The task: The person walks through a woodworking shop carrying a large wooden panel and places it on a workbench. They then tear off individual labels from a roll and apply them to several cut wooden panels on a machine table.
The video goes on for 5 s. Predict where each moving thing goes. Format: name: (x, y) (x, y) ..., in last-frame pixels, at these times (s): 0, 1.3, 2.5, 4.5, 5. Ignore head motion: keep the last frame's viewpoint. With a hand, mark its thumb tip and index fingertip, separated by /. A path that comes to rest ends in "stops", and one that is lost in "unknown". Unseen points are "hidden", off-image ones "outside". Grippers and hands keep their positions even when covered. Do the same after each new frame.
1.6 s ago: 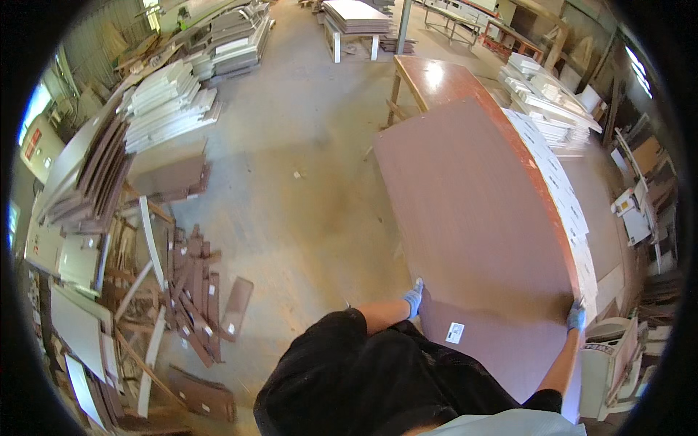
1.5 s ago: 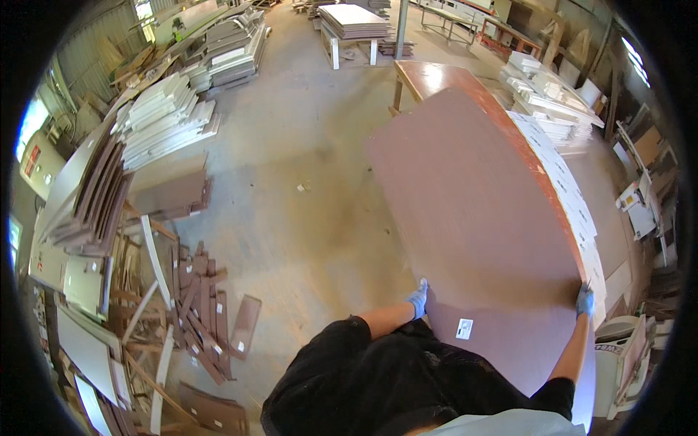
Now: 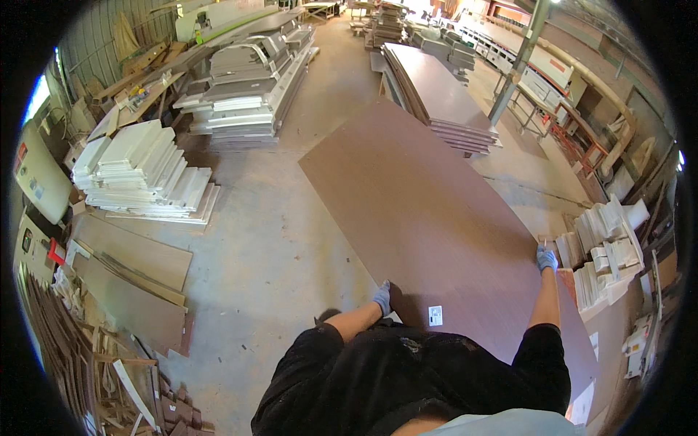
large brown wooden panel: (436, 229) (434, 151) (438, 121) hidden (454, 137)
left hand: (389, 278)/(401, 282) (381, 112)/(387, 120) (370, 63)/(369, 65) (314, 149)/(316, 153) (285, 167)/(285, 173)
right hand: (539, 243)/(543, 251) (470, 102)/(476, 108) (438, 85)/(444, 85) (215, 75)/(216, 76) (337, 105)/(337, 107)

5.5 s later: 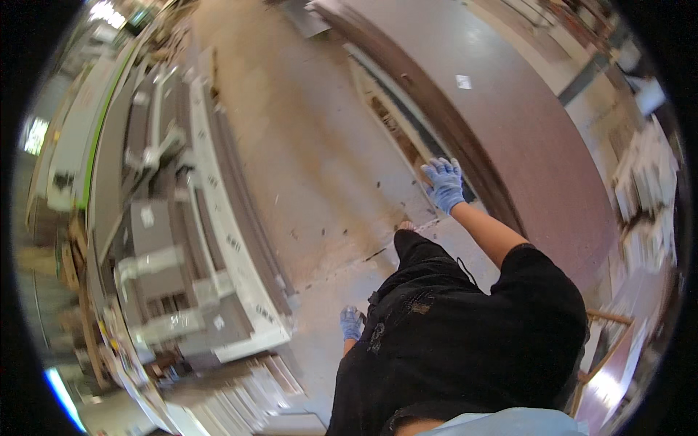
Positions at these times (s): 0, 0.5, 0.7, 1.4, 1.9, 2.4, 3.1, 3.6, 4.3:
left hand: (354, 311)/(354, 309) (356, 205)/(354, 206) (354, 203)/(352, 205) (300, 168)/(300, 172) (291, 106)/(291, 110) (269, 124)/(269, 133) (252, 40)/(251, 45) (242, 53)/(243, 58) (225, 16)/(225, 19)
right hand: (431, 186)/(428, 168) (497, 192)/(509, 173) (506, 192)/(517, 173) (432, 89)/(446, 82) (364, 25)/(371, 18) (349, 11)/(358, 13) outside (245, 12)/(249, 14) (277, 1)/(280, 2)

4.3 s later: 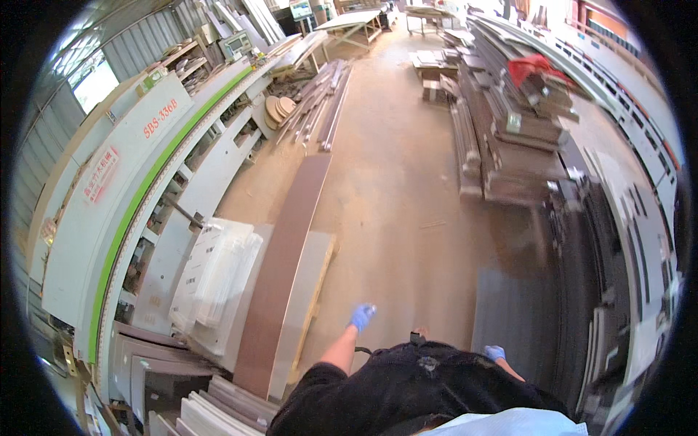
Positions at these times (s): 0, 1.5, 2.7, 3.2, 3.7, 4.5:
left hand: (377, 305)/(373, 303) (369, 157)/(366, 164) (374, 93)/(373, 97) (371, 58)/(370, 61) (377, 60)/(376, 63) (372, 41)/(371, 43)
right hand: (483, 351)/(485, 352) (415, 112)/(417, 117) (410, 63)/(411, 67) (417, 76)/(419, 79) (406, 45)/(407, 47) (406, 50)/(407, 52)

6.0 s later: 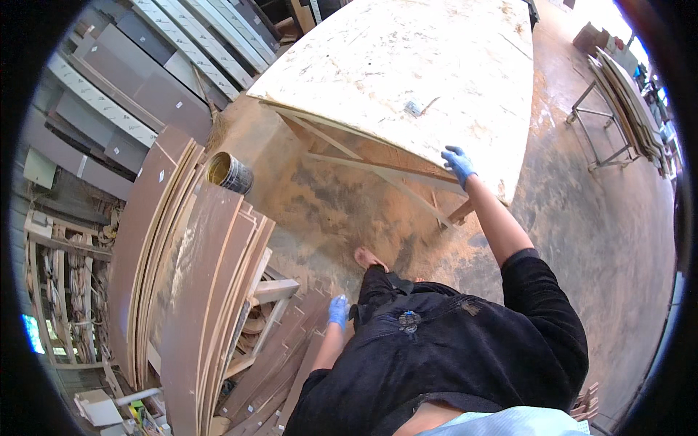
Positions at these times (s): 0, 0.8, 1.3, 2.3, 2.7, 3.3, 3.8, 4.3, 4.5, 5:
strip of white printed labels: (420, 107) (310, 69) (210, 89) (186, 66) (222, 51) (256, 31) outside outside outside outside
left hand: (344, 295)/(344, 293) (287, 105)/(300, 109) (202, 97)/(206, 96) (164, 87)/(163, 88) (195, 57)/(194, 57) (229, 29)/(230, 28) outside outside outside outside
right hand: (443, 152)/(446, 148) (313, 93)/(310, 90) (253, 101)/(250, 107) (240, 48)/(242, 49) (287, 35)/(289, 34) (310, 25)/(315, 25) outside outside outside outside

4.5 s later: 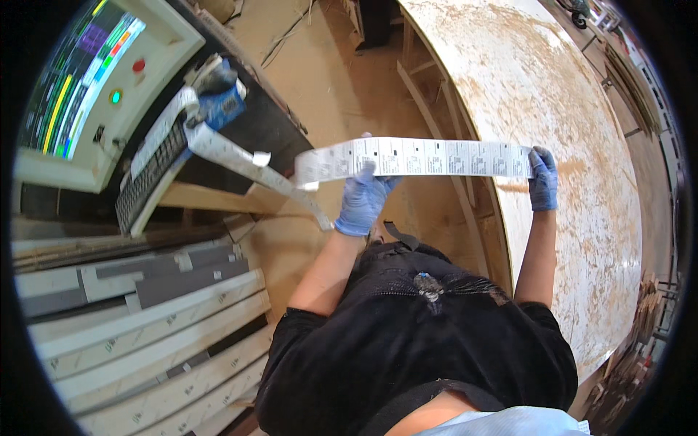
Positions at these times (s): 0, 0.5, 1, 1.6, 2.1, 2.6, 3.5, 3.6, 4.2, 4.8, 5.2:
strip of white printed labels: (414, 157) (410, 68) (375, 11) outside outside outside outside outside outside outside outside
left hand: (357, 163)/(367, 139) (355, 49)/(361, 43) (359, 7)/(365, 7) outside outside outside outside outside outside outside outside
right hand: (533, 157)/(534, 151) (500, 85)/(501, 80) outside outside outside outside outside outside outside outside outside

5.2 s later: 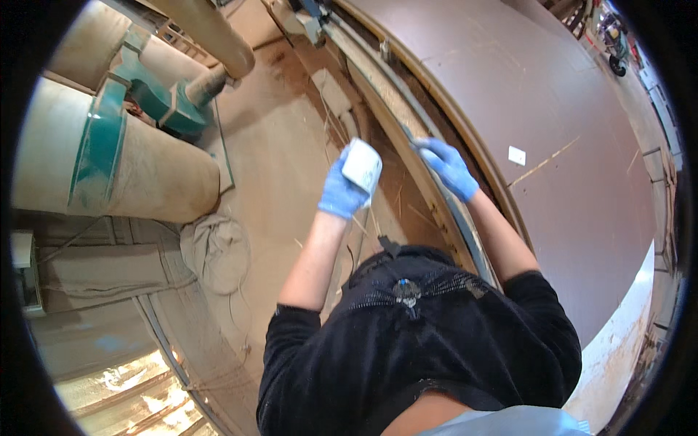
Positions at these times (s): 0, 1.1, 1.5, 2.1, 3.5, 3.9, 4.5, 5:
strip of white printed labels: (362, 166) (320, 132) (298, 180) (232, 259) (163, 139) (170, 112) (192, 72) (191, 57)
small white label: hidden (419, 38) (413, 25) hidden hidden hidden hidden hidden
left hand: (348, 149)/(360, 145) (300, 130)/(311, 127) (272, 180)/(281, 174) (207, 263)/(212, 254) (143, 160)/(149, 155) (152, 115)/(158, 111) (188, 67)/(193, 66) (189, 47)/(193, 45)
right hand: (424, 155)/(418, 145) (426, 40)/(430, 40) (389, 64)/(393, 63) (247, 257)/(244, 253) (182, 110)/(181, 107) (189, 96)/(191, 88) (193, 77)/(203, 74) (192, 69)/(202, 69)

